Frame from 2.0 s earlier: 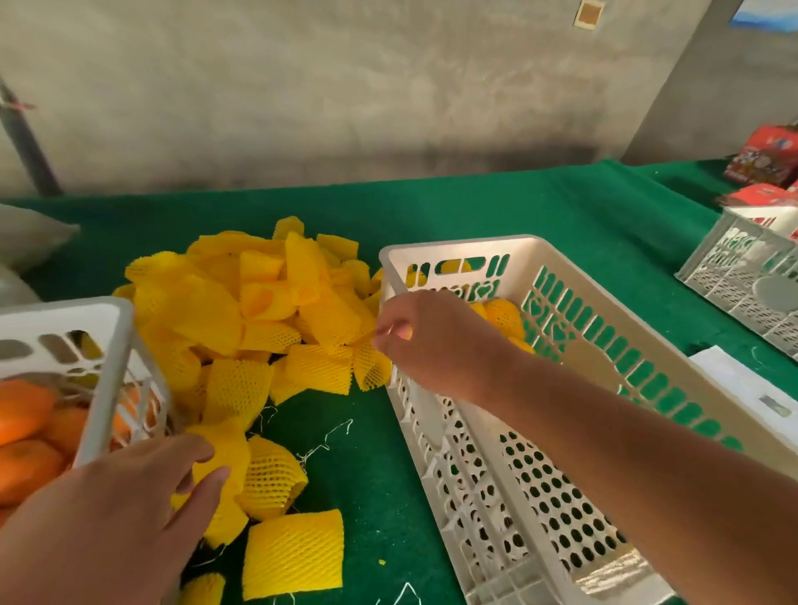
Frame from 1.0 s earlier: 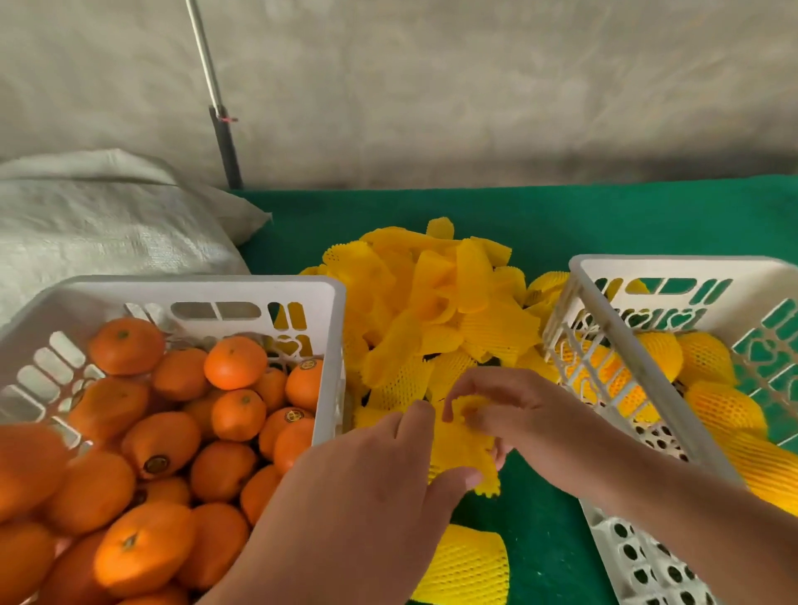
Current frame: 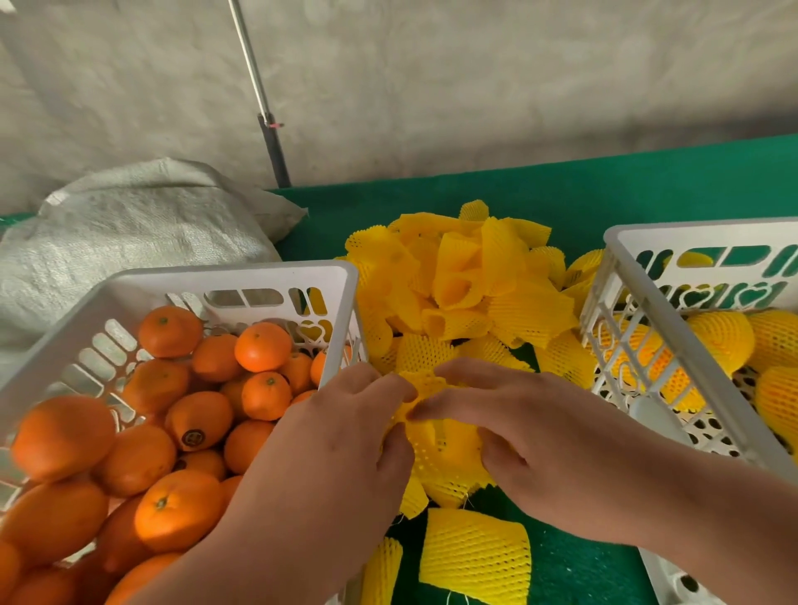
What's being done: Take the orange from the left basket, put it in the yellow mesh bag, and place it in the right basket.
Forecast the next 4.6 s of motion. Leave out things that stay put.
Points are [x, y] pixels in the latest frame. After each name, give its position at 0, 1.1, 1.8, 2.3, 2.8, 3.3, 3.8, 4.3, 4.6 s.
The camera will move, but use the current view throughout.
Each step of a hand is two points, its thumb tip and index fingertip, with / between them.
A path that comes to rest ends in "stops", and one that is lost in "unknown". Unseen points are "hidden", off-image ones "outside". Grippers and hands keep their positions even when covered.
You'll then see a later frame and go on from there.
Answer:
yellow foam mesh sleeve: [441, 439] hidden [471, 421] [478, 404] [453, 351] [476, 387] [489, 390] [453, 388] [454, 390]
orange: [62, 438] hidden [216, 311] [381, 329] [492, 446] [432, 396] [442, 399] [444, 405] [448, 402]
left hand: [415, 419]/[433, 395] [88, 423]/[111, 404] [254, 345]/[229, 266] [350, 311]/[394, 291] [547, 570]/[488, 367] [497, 457]/[407, 337] [389, 356]/[411, 336] [372, 362]/[391, 380] [396, 371]/[402, 389]

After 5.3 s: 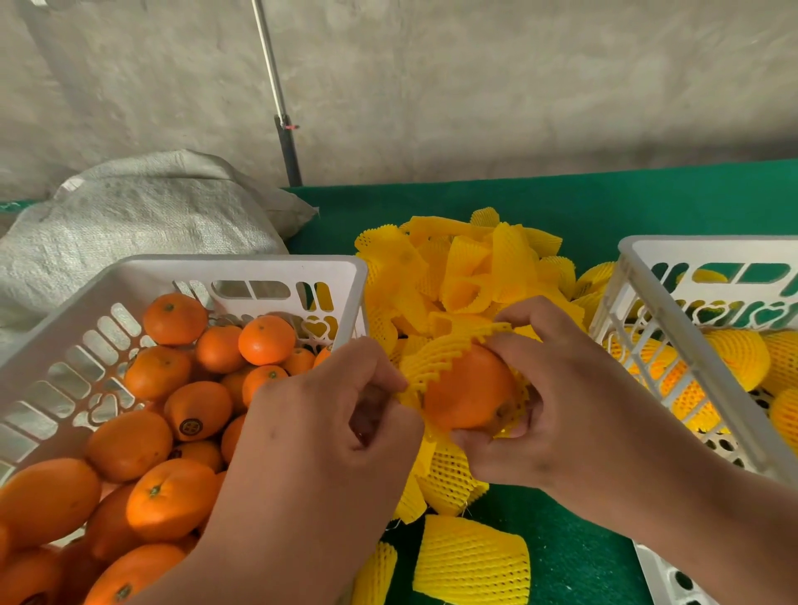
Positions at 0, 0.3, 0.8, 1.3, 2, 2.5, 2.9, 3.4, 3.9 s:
yellow foam mesh sleeve: [456, 372] [448, 364] [465, 335] [422, 344] [425, 326] [389, 320] [447, 366] [466, 367] [459, 390]
orange: [468, 388] [468, 375] [465, 338] [425, 350] [423, 332] [391, 325] [442, 375] [453, 367] [450, 390]
left hand: [413, 401]/[418, 400] [449, 436]/[451, 418] [406, 347]/[377, 309] [434, 354]/[438, 312] [463, 406]/[444, 326] [442, 384]/[408, 308] [485, 465]/[435, 293] [432, 446]/[418, 297] [410, 368]/[408, 358]
right hand: [445, 464]/[459, 381] [438, 430]/[457, 361] [464, 419]/[477, 334] [448, 402]/[451, 344] [445, 390]/[477, 364] [459, 381]/[493, 366] [456, 438]/[489, 246] [448, 445]/[470, 287] [431, 482]/[446, 317]

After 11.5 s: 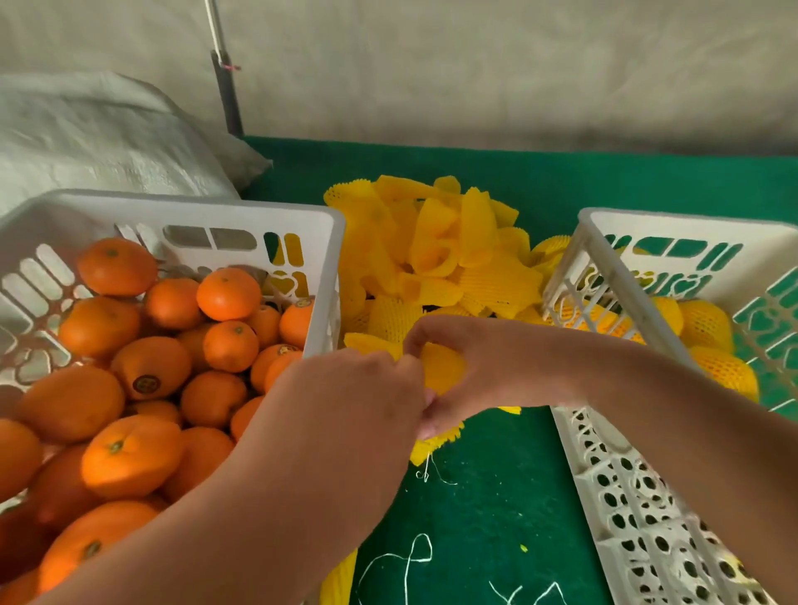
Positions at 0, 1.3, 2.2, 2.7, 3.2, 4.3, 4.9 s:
yellow foam mesh sleeve: [434, 372] [388, 318] [424, 311] [410, 330] [411, 333] [417, 260] [436, 315]
orange: [132, 455] [132, 455] [132, 455] [122, 463] [135, 452] [436, 298] [399, 310]
left hand: [429, 398]/[420, 381] [365, 328]/[372, 280] [335, 279]/[336, 276] [180, 454]/[134, 403] [178, 456]/[147, 416] [490, 394]/[421, 257] [437, 391]/[411, 268]
right hand: [416, 437]/[400, 371] [419, 337]/[385, 319] [405, 351]/[382, 283] [391, 354]/[373, 299] [395, 371]/[372, 303] [405, 371]/[385, 303] [370, 382]/[382, 263]

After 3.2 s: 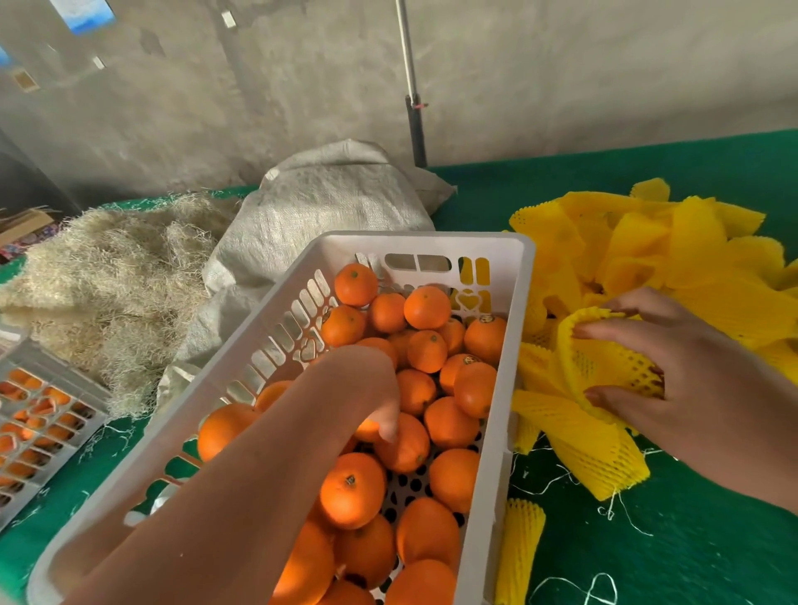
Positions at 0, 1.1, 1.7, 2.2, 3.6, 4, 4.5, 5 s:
yellow foam mesh sleeve: [608, 362] [621, 291] [640, 346] [638, 333] [627, 303] [633, 314] [640, 298] [614, 302]
orange: [369, 422] [651, 334] [601, 339] [603, 336] [620, 311] [627, 317] [641, 305] [625, 306]
left hand: [394, 432]/[374, 398] [713, 438]/[630, 292] [641, 424]/[614, 298] [617, 397]/[617, 312] [601, 366]/[599, 313] [608, 381]/[598, 304] [620, 378]/[597, 297] [570, 336]/[569, 268]
right hand: [590, 396]/[564, 328] [605, 398]/[582, 330] [563, 403]/[579, 292] [567, 389]/[584, 283] [605, 355]/[663, 218] [590, 356]/[657, 220] [595, 321]/[678, 227] [616, 358]/[657, 224]

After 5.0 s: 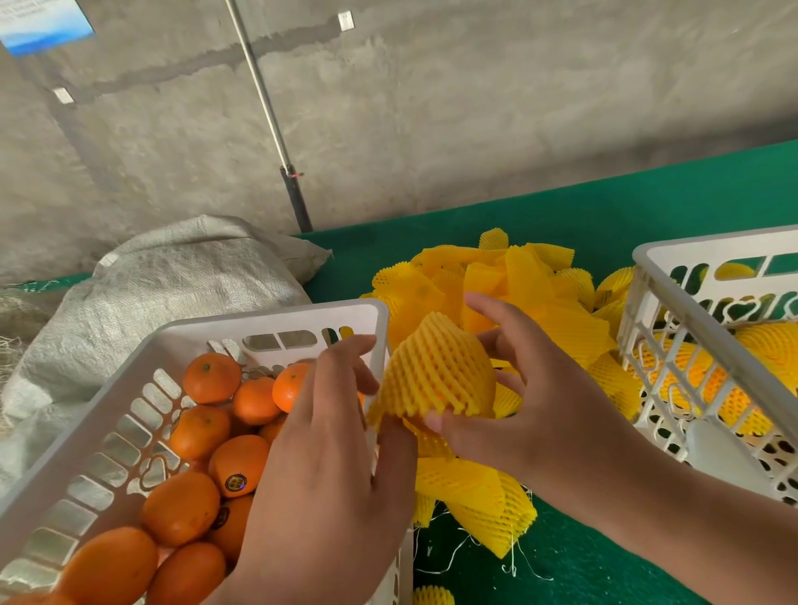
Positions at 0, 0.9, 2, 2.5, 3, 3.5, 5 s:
yellow foam mesh sleeve: [435, 372] [445, 386] [431, 409] [460, 407] [479, 355] hidden hidden
orange: [436, 379] [445, 389] [431, 407] [457, 407] [479, 355] hidden hidden
left hand: [409, 411]/[391, 342] [439, 439]/[427, 318] [484, 435]/[434, 345] [481, 486]/[456, 323] [459, 450]/[378, 320] unknown
right hand: [438, 437]/[462, 286] [422, 469]/[462, 272] [425, 501]/[429, 292] [434, 474]/[432, 325] [469, 366]/[474, 297] unknown

